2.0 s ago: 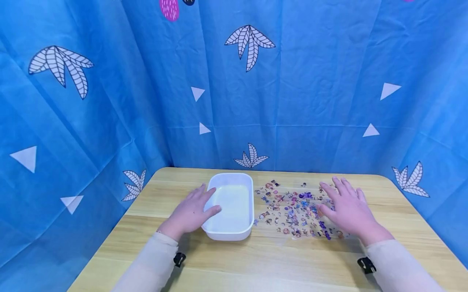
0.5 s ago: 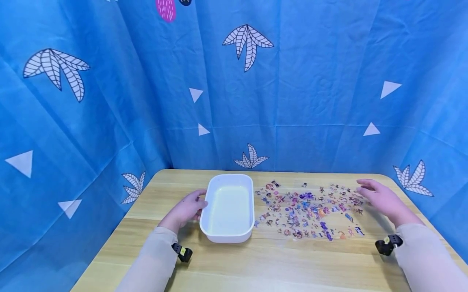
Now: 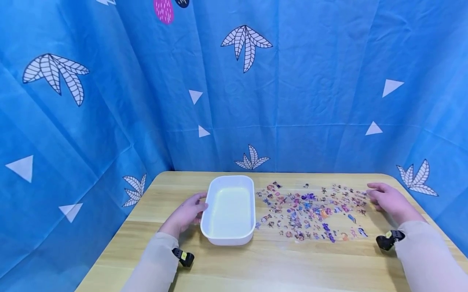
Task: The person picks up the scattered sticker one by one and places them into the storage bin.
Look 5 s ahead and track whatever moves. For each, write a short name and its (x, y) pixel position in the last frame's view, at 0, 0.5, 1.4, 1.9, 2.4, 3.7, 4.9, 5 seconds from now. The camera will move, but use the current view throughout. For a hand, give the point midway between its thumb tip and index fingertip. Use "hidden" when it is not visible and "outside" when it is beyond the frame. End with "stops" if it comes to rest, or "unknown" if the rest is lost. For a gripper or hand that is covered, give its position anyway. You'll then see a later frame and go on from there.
clear sticker sheet with small cartoon figures: (347, 199) (347, 199) (347, 199) hidden hidden (345, 172) (279, 183) (275, 185)

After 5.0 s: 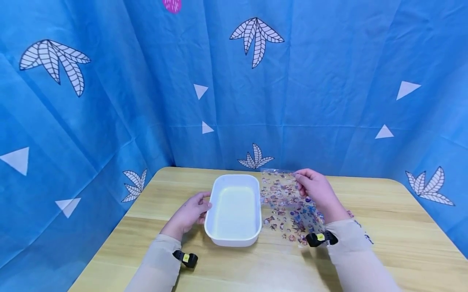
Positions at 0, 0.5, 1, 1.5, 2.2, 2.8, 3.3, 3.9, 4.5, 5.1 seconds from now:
clear sticker sheet with small cartoon figures: (279, 187) (259, 190) (247, 192) (244, 197) (240, 212) (235, 218) stops
right hand: (292, 176) (272, 177) (261, 181) (257, 184) (256, 187) (263, 182) (289, 181) (311, 187) (336, 191) (351, 196)

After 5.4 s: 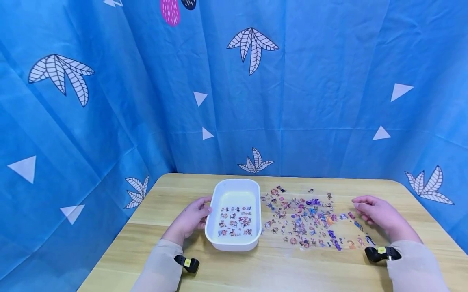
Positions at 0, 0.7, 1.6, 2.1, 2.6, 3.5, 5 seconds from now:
clear sticker sheet with colorful ponies: (350, 231) (350, 231) (351, 231) (343, 227) (343, 224) (352, 205) (309, 199)
right hand: (351, 204) (350, 210) (349, 215) (354, 214) (357, 213) (365, 197) (322, 186)

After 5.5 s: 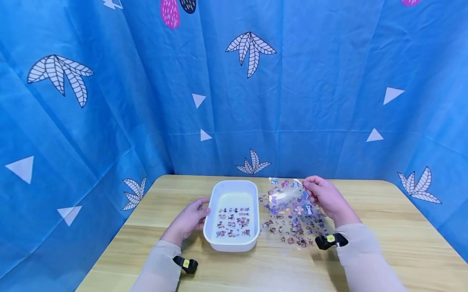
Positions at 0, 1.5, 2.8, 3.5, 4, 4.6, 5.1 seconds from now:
clear sticker sheet with colorful ponies: (290, 197) (250, 200) (239, 204) (236, 214) stops
right hand: (302, 184) (262, 184) (251, 187) (252, 186) (256, 185) (270, 183) (289, 185)

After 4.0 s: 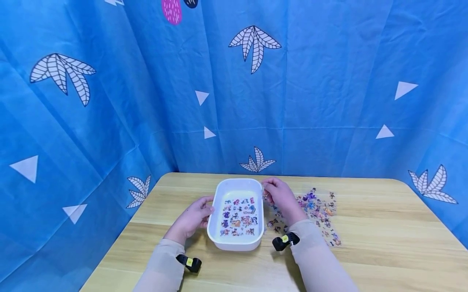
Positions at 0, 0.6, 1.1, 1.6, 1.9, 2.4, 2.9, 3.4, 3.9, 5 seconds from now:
clear sticker sheet with small cartoon figures: hidden hidden hidden hidden hidden (315, 205) (315, 205) (314, 206) (320, 210) (328, 211)
right hand: (261, 183) (274, 182) (294, 184) (308, 187) (316, 189) (326, 190) (326, 195) (325, 201) (332, 207) (350, 208)

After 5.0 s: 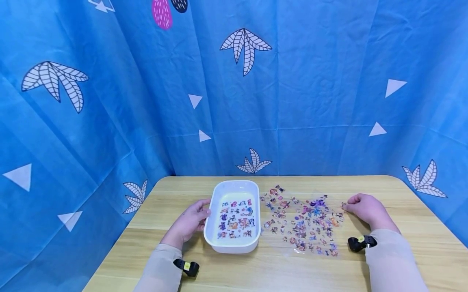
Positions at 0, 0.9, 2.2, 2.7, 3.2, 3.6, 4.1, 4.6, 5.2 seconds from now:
clear sticker sheet with small cartoon figures: (325, 209) (329, 205) (341, 187) (326, 190) (299, 193) (271, 193) (257, 195) (246, 195) (243, 197)
right hand: (346, 205) (349, 200) (359, 183) (342, 180) (315, 181) (283, 180) (268, 181) (259, 181) (256, 181)

